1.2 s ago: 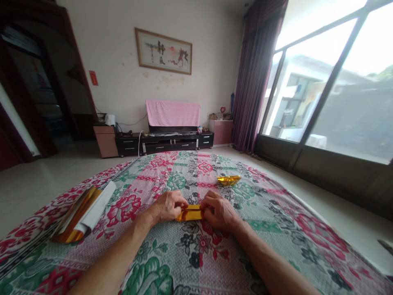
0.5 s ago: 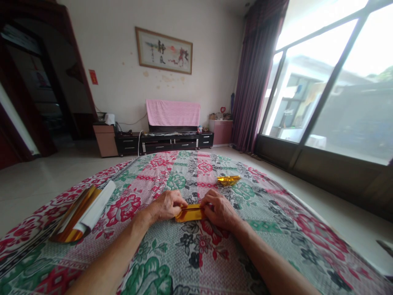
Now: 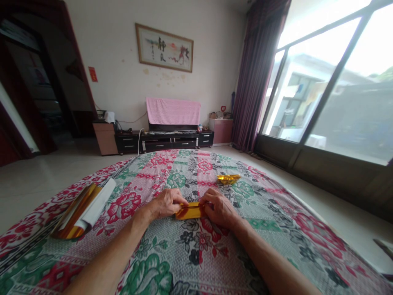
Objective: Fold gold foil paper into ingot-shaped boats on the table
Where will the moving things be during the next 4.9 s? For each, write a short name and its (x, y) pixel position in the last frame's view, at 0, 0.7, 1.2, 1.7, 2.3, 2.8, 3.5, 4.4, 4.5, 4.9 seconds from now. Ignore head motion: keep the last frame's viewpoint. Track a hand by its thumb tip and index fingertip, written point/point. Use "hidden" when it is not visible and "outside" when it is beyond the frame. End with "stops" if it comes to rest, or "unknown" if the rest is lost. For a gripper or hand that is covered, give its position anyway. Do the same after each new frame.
left hand: (178, 206)/(189, 207) (179, 206)/(188, 208) (177, 202)/(186, 206) (177, 205)/(184, 206) (179, 202)/(186, 199) (189, 202)/(187, 210) stops
right hand: (207, 205)/(201, 206) (206, 206)/(195, 206) (207, 206)/(195, 205) (207, 206)/(200, 204) (202, 198)/(200, 195) (196, 202)/(196, 198) (199, 195)/(197, 192) (199, 198)/(198, 194) stops

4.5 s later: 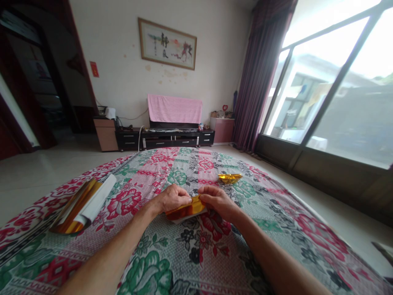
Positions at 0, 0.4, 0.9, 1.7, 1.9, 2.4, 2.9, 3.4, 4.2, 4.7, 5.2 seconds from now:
left hand: (190, 201)/(189, 206) (190, 201)/(189, 206) (188, 202)/(186, 207) (184, 201)/(184, 207) (184, 201)/(184, 207) (183, 201)/(182, 209) (183, 202)/(182, 209) (182, 203)/(182, 209) (180, 203)/(184, 202) stops

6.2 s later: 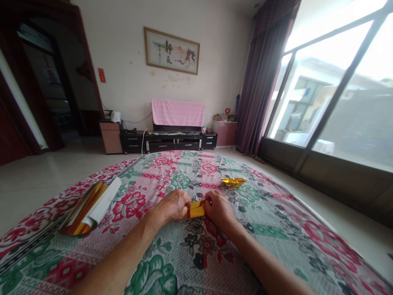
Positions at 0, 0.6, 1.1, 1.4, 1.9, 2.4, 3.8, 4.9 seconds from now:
left hand: (185, 208)/(189, 211) (185, 209)/(190, 214) (186, 209)/(190, 214) (186, 208)/(189, 215) (185, 208)/(191, 214) (189, 201)/(191, 204) stops
right hand: (209, 200)/(206, 202) (207, 200)/(205, 201) (206, 203)/(202, 205) (203, 202)/(204, 206) (201, 202)/(203, 206) (201, 202)/(203, 205) (198, 203)/(199, 210) (207, 202)/(204, 207)

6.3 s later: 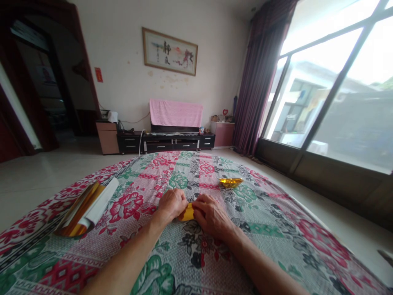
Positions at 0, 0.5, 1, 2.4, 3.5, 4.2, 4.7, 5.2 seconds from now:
gold foil sheet with white back: (189, 213) (188, 212) (188, 212) (197, 195) (201, 198) (197, 201) (196, 209) (192, 215)
left hand: (185, 201)/(184, 203) (178, 206)/(174, 207) (173, 207)/(173, 206) (192, 195)/(185, 199) (192, 190)/(193, 200) (197, 194)/(195, 193) (193, 201)/(192, 198) (190, 206)/(192, 204)
right hand: (196, 210)/(192, 212) (197, 210)/(193, 212) (196, 210)/(192, 211) (210, 189)/(202, 191) (205, 195)/(202, 189) (198, 197)/(198, 191) (199, 199)/(199, 189) (201, 208)/(194, 203)

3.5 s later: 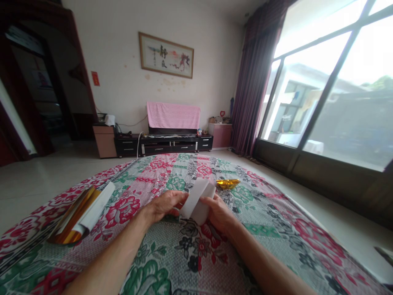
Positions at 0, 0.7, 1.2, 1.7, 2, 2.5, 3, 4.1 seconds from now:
gold foil sheet with white back: (198, 201) (194, 204) (193, 211) (190, 218) stops
left hand: (188, 193)/(190, 202) (194, 197)/(192, 195) (190, 204)/(189, 200) (187, 208)/(189, 207) (186, 206)/(185, 206) (184, 198)/(184, 195) (185, 216)/(188, 211) (185, 217)/(187, 210)
right hand: (202, 197)/(199, 191) (195, 199)/(195, 194) (195, 202)/(196, 192) (198, 210)/(191, 205) (193, 215)/(189, 209) (193, 216)/(187, 208) (204, 201)/(199, 197) (205, 203)/(198, 189)

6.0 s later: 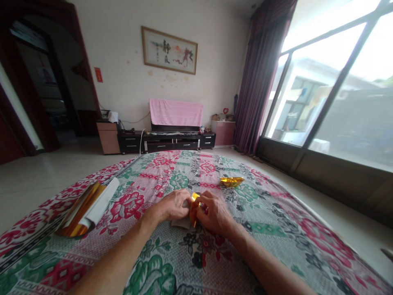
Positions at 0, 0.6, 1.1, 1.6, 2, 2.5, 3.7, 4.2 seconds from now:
left hand: (189, 209)/(191, 207) (186, 208)/(193, 201) (182, 204)/(192, 198) (186, 206)/(188, 204) (186, 207)/(189, 204) (183, 211)/(189, 203) (185, 198)/(187, 187) (189, 199)/(190, 192)
right hand: (201, 210)/(195, 207) (196, 213)/(195, 210) (196, 214)/(195, 211) (196, 214)/(196, 211) (196, 213)/(196, 210) (193, 220)/(193, 209) (197, 214)/(192, 200) (197, 217)/(192, 203)

